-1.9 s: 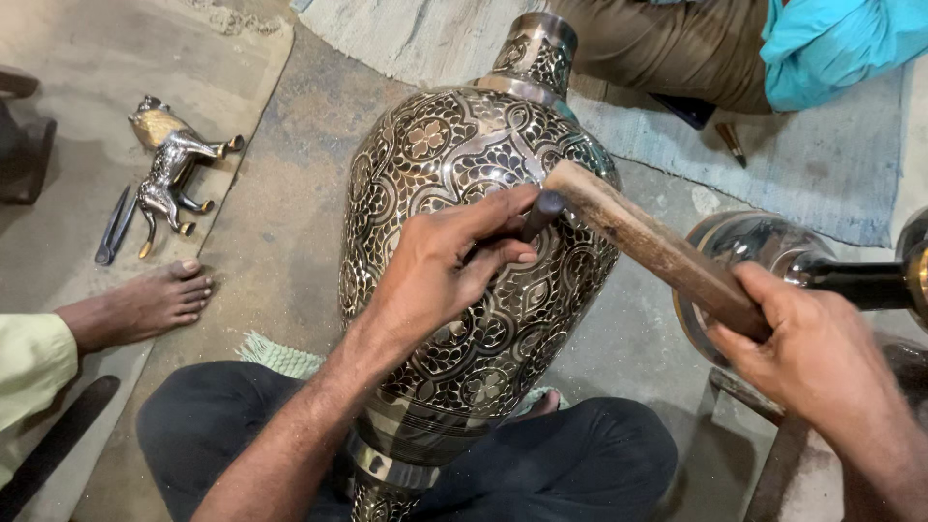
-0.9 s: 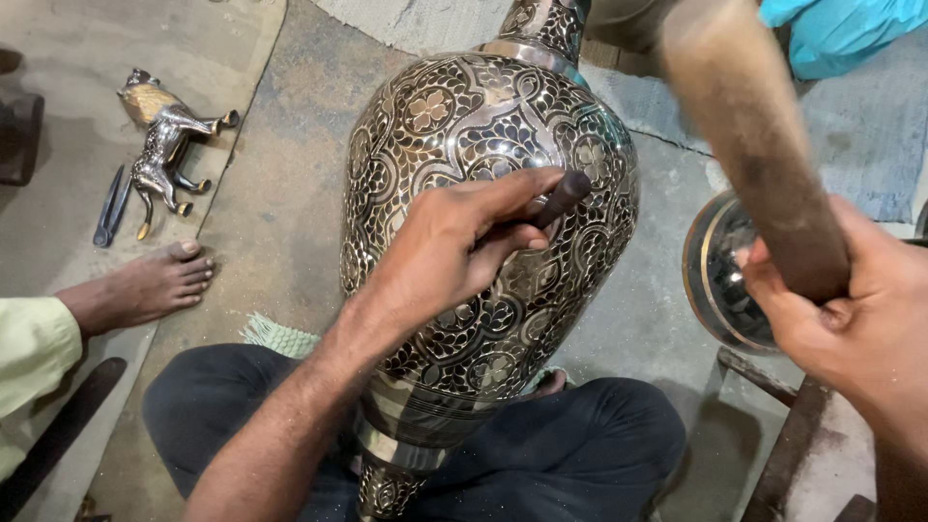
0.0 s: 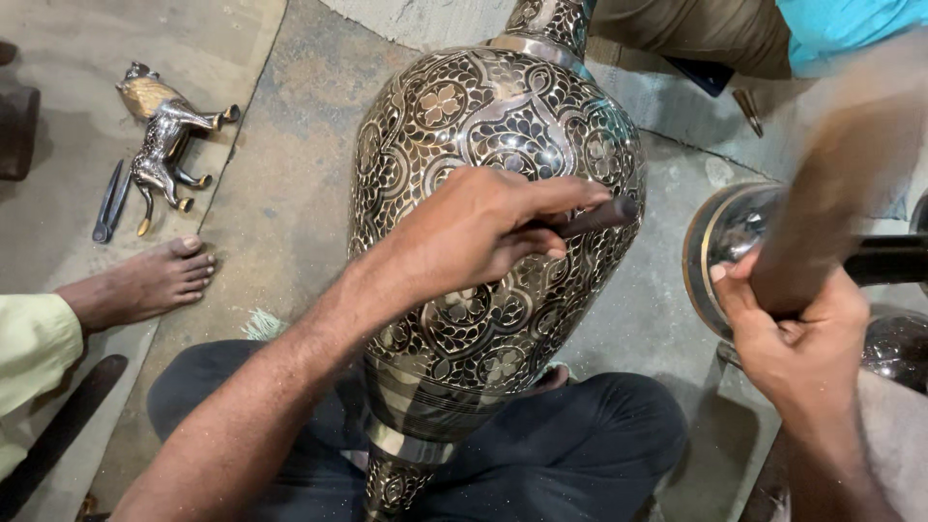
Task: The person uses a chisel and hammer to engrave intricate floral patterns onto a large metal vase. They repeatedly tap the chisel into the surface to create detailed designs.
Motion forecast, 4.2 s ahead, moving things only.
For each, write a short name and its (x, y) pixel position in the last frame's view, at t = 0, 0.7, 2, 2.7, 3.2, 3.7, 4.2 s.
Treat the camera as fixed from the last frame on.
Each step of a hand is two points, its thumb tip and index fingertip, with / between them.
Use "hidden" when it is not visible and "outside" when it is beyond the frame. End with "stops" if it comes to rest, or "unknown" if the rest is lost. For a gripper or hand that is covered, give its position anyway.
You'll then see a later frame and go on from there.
dark metal chisel: (594, 219) (590, 235) (582, 262) (580, 274) (569, 261) (477, 203) (445, 223)
wooden stick mallet: (826, 181) (763, 265) (798, 311) (689, 312) (833, 347) (677, 178) (609, 184)
left hand: (553, 241)/(596, 196) (563, 264)/(612, 219) (555, 274)/(605, 249) (541, 277)/(594, 267) (529, 269)/(591, 251) (465, 238)/(464, 172) (463, 233)/(439, 199)
right hand: (726, 270)/(751, 269) (718, 292)/(743, 285) (672, 323)/(691, 326) (683, 362)/(706, 343) (702, 330)/(725, 334) (758, 241)/(771, 202) (720, 202)/(701, 158)

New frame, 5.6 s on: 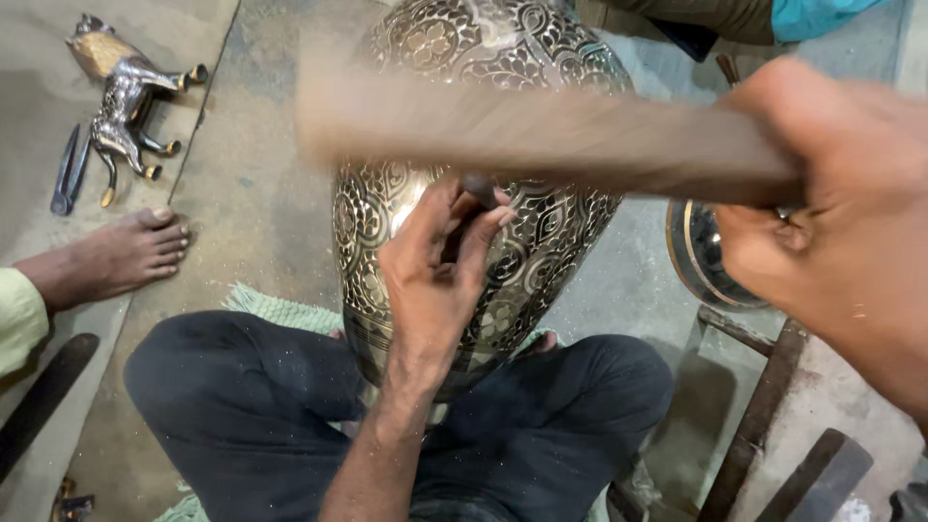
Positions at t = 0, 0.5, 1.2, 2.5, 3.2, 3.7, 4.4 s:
dark metal chisel: (477, 193) (482, 200) (508, 181) (571, 120) (591, 135) (600, 147) (609, 157)
wooden stick mallet: (566, 138) (610, 165) (688, 119) (686, 198) (719, 132) (809, 119) (710, 164)
left hand: (495, 212)/(483, 174) (497, 207)/(494, 167) (508, 217)/(504, 167) (561, 166)/(582, 82) (565, 177)/(600, 101) (572, 181)/(603, 123) (575, 190)/(606, 132)
right hand: (744, 205)/(738, 139) (754, 204)/(756, 158) (752, 230)/(766, 167) (719, 269)/(735, 234) (732, 212)/(763, 199) (743, 179)/(775, 162) (740, 231)/(769, 223)

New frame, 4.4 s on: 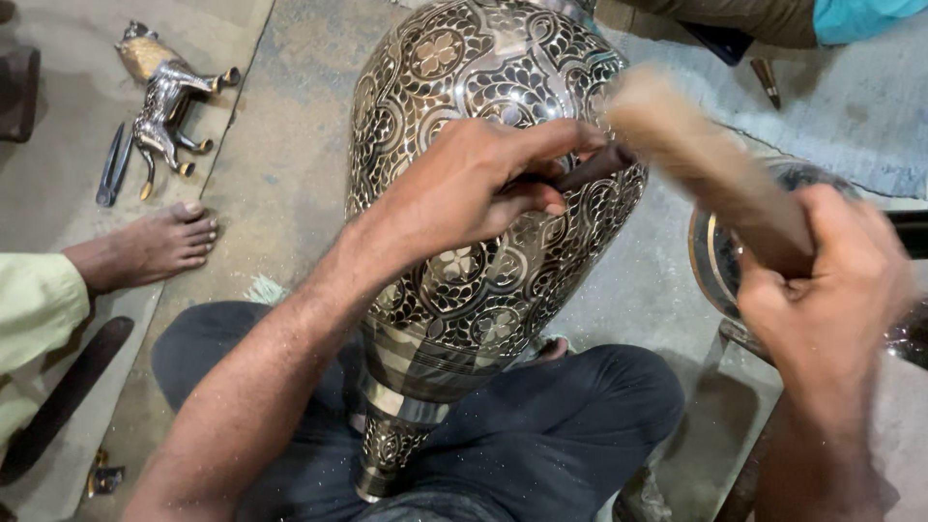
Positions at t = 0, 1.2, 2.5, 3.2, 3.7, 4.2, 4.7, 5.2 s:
dark metal chisel: (594, 168) (579, 194) (561, 216) (446, 178) (439, 189) (446, 186) (460, 197) (476, 196)
wooden stick mallet: (713, 174) (825, 229) (810, 310) (657, 134) (579, 147) (527, 137) (497, 143) (577, 167)
left hand: (561, 202)/(591, 143) (554, 217)/(600, 174) (533, 224)/(584, 201) (463, 200)/(420, 148) (457, 212)/(422, 166) (468, 208)/(435, 169) (469, 207)/(443, 164) (484, 215)/(476, 181)
right hand: (745, 246)/(776, 239) (679, 249)/(717, 248) (677, 285)/(702, 292) (730, 214)/(746, 188) (775, 186)/(740, 130) (715, 183)/(686, 130) (718, 204)/(712, 169) (740, 220)/(739, 168)

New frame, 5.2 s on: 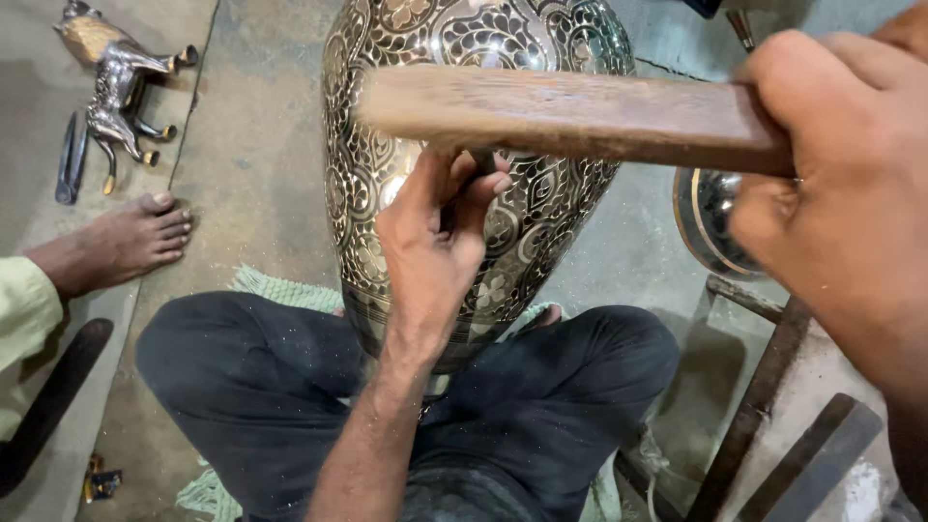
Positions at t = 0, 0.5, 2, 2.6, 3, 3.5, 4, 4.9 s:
dark metal chisel: (481, 160) (493, 154) (571, 86) (618, 115) (610, 112) (608, 122) (613, 126) (601, 147)
wooden stick mallet: (587, 119) (702, 83) (709, 259) (719, 203) (739, 182) (783, 117) (702, 118) (665, 124)
large engraved metal vase: (467, 167) (467, 167) (492, 157) (511, 142) stops
left hand: (490, 180)/(481, 144) (501, 188)/(486, 133) (567, 132)/(570, 70) (589, 136)/(623, 92) (575, 136)/(613, 95) (579, 141)/(611, 105) (579, 146)/(606, 123) (571, 164)/(605, 129)
right hand: (759, 161)/(760, 104) (746, 171)/(760, 112) (647, 306)/(660, 296) (713, 297)/(719, 259) (729, 227)/(746, 181) (752, 182)/(766, 166) (754, 184)/(776, 165) (757, 176)/(774, 158)

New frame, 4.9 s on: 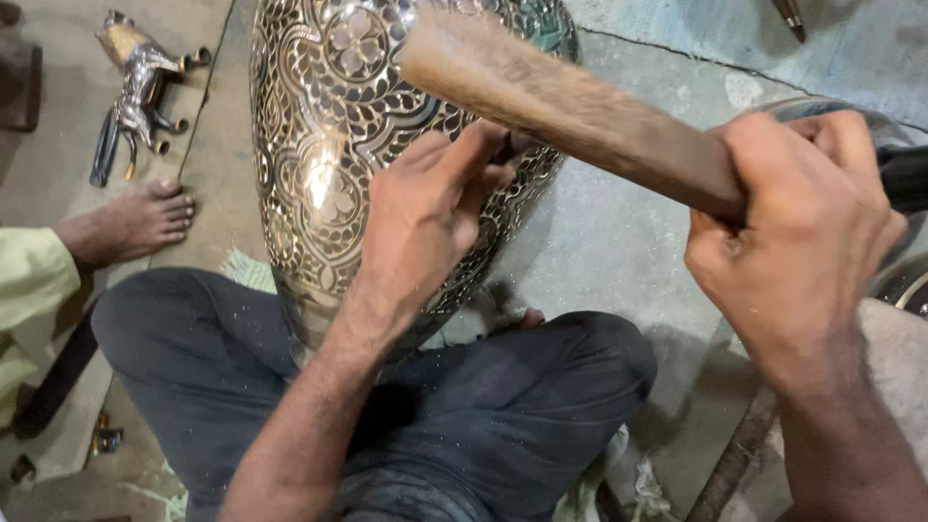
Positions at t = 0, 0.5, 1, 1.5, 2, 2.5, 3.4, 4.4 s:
dark metal chisel: (510, 146) (503, 142) (495, 150) (488, 157) (482, 76) (535, 100) (524, 105) (508, 119)
wooden stick mallet: (580, 116) (670, 107) (538, 135) (536, 137) (617, 112) (629, 133) (700, 100) (701, 105)
left hand: (483, 166)/(504, 125) (482, 174)/(489, 118) (477, 174)/(485, 142) (470, 188)/(481, 149) (478, 111)/(466, 47) (508, 138)/(532, 78) (509, 140)/(523, 85) (486, 149)/(503, 97)
right hand: (711, 181)/(718, 157) (684, 191)/(710, 141) (683, 193)/(685, 146) (691, 204)/(688, 177) (622, 225)/(665, 204) (633, 242)/(670, 220) (695, 205)/(725, 193) (690, 171)/(724, 139)

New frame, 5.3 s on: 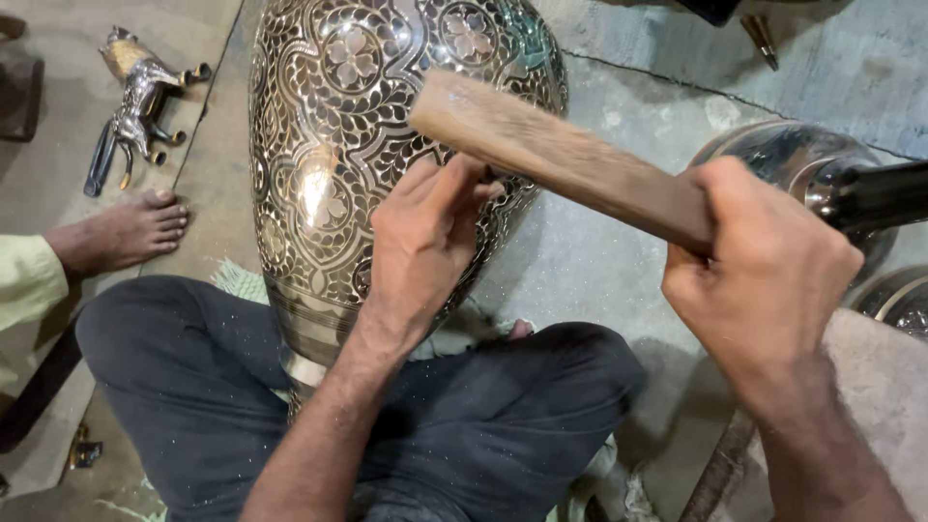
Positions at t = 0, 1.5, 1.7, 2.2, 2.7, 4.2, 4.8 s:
dark metal chisel: (483, 174) (403, 155) (467, 69) (556, 209) (547, 208) (539, 234) (541, 235)
wooden stick mallet: (568, 160) (547, 119) (800, 117) (601, 315) (635, 299) (615, 320) (645, 332)
left hand: (468, 196)/(482, 148) (442, 158)/(427, 141) (473, 121)/(474, 49) (523, 201)/(560, 196) (498, 206)/(559, 191) (510, 237)/(553, 222) (506, 229)/(552, 221)
right hand: (683, 210)/(691, 191) (680, 185)/(680, 147) (697, 167)/(756, 119) (546, 370)/(564, 340) (572, 357)/(596, 326) (530, 357)/(550, 347) (535, 359)/(551, 352)

